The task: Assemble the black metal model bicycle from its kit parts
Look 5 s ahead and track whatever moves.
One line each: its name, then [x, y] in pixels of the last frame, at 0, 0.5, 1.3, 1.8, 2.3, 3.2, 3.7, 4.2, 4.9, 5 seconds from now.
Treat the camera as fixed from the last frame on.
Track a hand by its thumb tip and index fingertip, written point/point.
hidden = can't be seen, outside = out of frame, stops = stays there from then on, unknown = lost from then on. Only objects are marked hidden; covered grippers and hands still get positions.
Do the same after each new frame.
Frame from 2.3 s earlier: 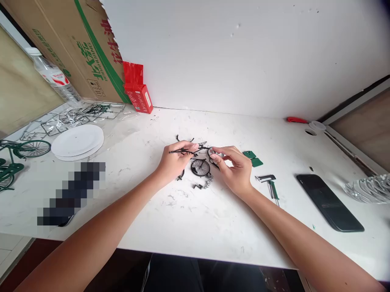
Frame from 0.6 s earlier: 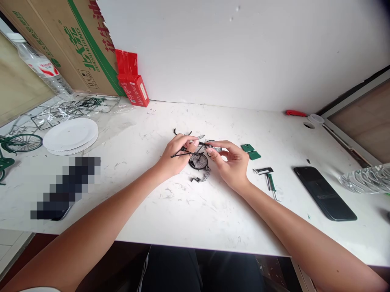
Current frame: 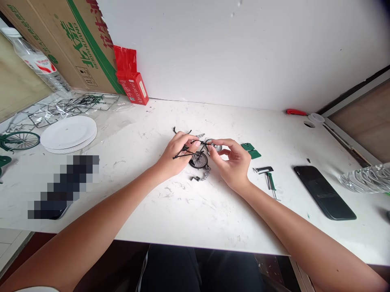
black model bicycle frame: [191, 151] [190, 146] [185, 141] [185, 137] [186, 137] [189, 140] [189, 141] [192, 149] stops
left hand: [199, 142]/[199, 142] [202, 143]/[202, 146] [200, 141]/[195, 148] [194, 137]/[193, 149] [195, 138]/[192, 148] [196, 141]/[195, 144] [195, 142]/[196, 148] [195, 145]/[199, 147] stops
right hand: [210, 148]/[212, 143] [210, 148]/[212, 143] [206, 152]/[208, 146] [200, 157]/[201, 151] [197, 160]/[201, 154] [200, 160]/[203, 157] [200, 161]/[203, 157] [201, 160]/[202, 155] stops

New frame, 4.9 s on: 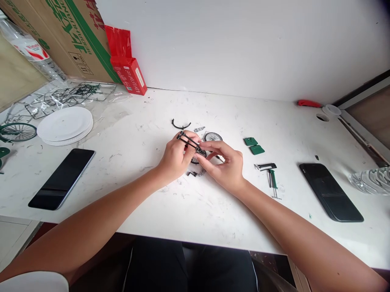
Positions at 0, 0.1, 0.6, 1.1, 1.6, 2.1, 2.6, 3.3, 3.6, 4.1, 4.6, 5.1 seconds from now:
black model bicycle frame: [191, 143] [190, 141] [189, 142] [175, 130] [180, 115] [176, 121] [166, 116] [167, 113] [167, 113] [165, 110] [177, 118] [151, 98]
left hand: [196, 140]/[199, 142] [194, 139]/[198, 142] [195, 139]/[197, 145] [181, 121]/[183, 130] [186, 123]/[185, 136] [184, 124]/[185, 135] [178, 119]/[181, 129] [179, 121]/[178, 136] [178, 121]/[179, 133] [173, 114]/[176, 128] [182, 124]/[182, 138] [161, 103]/[166, 121]
right hand: [196, 155]/[198, 146] [197, 154]/[197, 148] [198, 153]/[197, 150] [201, 154]/[194, 146] [190, 162]/[189, 160] [197, 153]/[194, 152] [200, 154]/[191, 152] [187, 175]/[187, 172] [190, 166]/[188, 151] [202, 150]/[205, 134] [213, 154]/[209, 136] [212, 149]/[210, 136]

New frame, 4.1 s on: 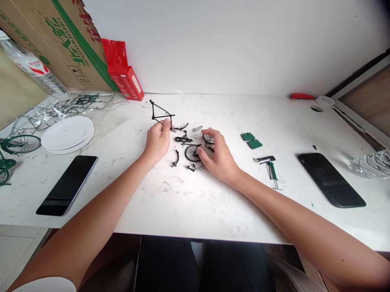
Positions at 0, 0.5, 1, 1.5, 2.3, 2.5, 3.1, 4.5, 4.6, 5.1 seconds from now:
black model bicycle frame: [161, 113] [174, 119] [148, 102] [165, 115] [166, 115] [166, 115] [167, 115] [193, 126] [194, 128] [195, 130]
left hand: [170, 116]/[174, 129] [179, 125]/[181, 138] [157, 106]/[164, 123] [170, 122]/[176, 122] [170, 122]/[176, 131] [170, 122]/[177, 132] [173, 122]/[177, 132] [188, 135]/[186, 124] [189, 136]/[187, 124] [189, 137]/[188, 127]
right hand: [200, 148]/[202, 133] [212, 152]/[206, 134] [211, 146]/[207, 134] [211, 144]/[215, 125] [211, 141]/[205, 142] [206, 144]/[201, 145] [196, 158]/[196, 156] [200, 145]/[204, 141] [202, 144]/[205, 142] [203, 142]/[206, 141]

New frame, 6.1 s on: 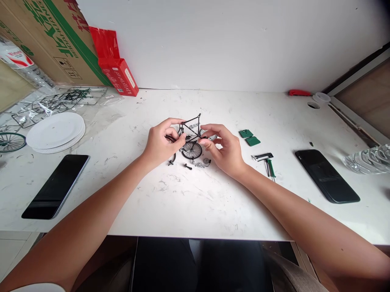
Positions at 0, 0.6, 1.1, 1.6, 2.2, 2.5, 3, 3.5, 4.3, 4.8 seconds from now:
black model bicycle frame: [192, 128] [191, 130] [191, 132] [191, 134] [192, 135] [191, 135] [192, 137] [191, 132] [188, 139] [187, 138]
left hand: [186, 136]/[186, 124] [185, 137]/[185, 128] [184, 139]/[186, 132] [182, 140]/[186, 133] [181, 142]/[189, 134] [182, 140]/[188, 133] [182, 141]/[188, 136] [188, 131]/[183, 137] [192, 135]/[183, 146] [200, 143]/[192, 147]
right hand: [201, 140]/[200, 129] [197, 144]/[193, 137] [193, 149]/[189, 143] [193, 151]/[188, 142] [192, 155]/[185, 144] [190, 157]/[184, 148] [190, 160]/[184, 154] [200, 146]/[201, 131] [195, 150]/[198, 147] [197, 148]/[202, 147]

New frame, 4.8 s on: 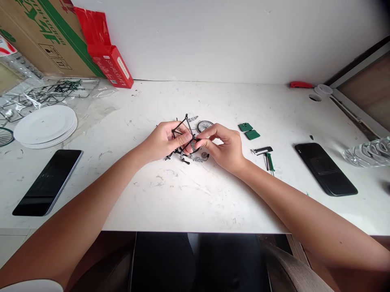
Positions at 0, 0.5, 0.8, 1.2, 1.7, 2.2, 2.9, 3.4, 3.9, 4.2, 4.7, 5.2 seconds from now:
black model bicycle frame: [184, 131] [185, 132] [186, 132] [183, 125] [151, 111] [147, 116] [154, 124] [147, 119] stops
small black and silver pedal crank: hidden hidden hidden hidden hidden hidden [191, 143] [190, 132] [186, 125] [172, 118] stops
left hand: [198, 136]/[189, 140] [199, 136]/[190, 141] [201, 139]/[190, 143] [197, 129]/[187, 134] [161, 108]/[156, 110] [154, 115]/[149, 114] [149, 113]/[149, 106] [190, 129]/[190, 138] [192, 136]/[193, 126] [183, 124]/[178, 120] stops
right hand: [194, 142]/[200, 140] [200, 138]/[203, 145] [201, 138]/[202, 146] [194, 140]/[200, 129] [187, 164]/[196, 158] [187, 168]/[193, 163] [189, 147]/[193, 147] [194, 135]/[193, 140] [201, 129]/[197, 130] [199, 138]/[199, 133] [204, 135]/[202, 126] [208, 130]/[206, 126]

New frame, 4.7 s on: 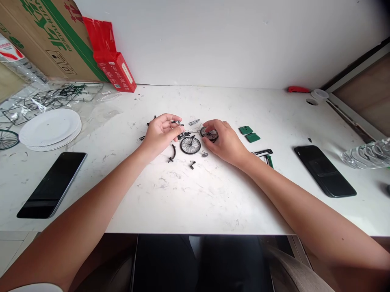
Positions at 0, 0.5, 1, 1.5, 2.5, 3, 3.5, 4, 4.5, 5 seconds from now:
small black and silver pedal crank: [176, 122] [177, 123] [177, 124] [178, 124] [178, 125] [178, 126] [178, 126] [174, 121] [170, 117] [176, 122]
curved black fender with wire stays: [209, 136] [207, 140] [206, 141] [205, 142] [203, 140] [204, 143] [203, 142] [208, 146] [212, 150] hidden
left hand: [185, 129]/[181, 122] [185, 129]/[182, 123] [186, 130]/[182, 124] [186, 130]/[182, 124] [187, 131]/[182, 125] [187, 132]/[183, 126] [187, 131]/[183, 125] [182, 127]/[179, 120] [178, 123]/[174, 115] [183, 130]/[180, 122]
right hand: [206, 138]/[204, 129] [210, 133]/[208, 129] [214, 132]/[211, 122] [206, 132]/[206, 129] [204, 139]/[201, 135] [209, 134]/[205, 126] [203, 140]/[203, 139] [212, 134]/[206, 138] [208, 137]/[208, 140] [211, 141]/[211, 146]

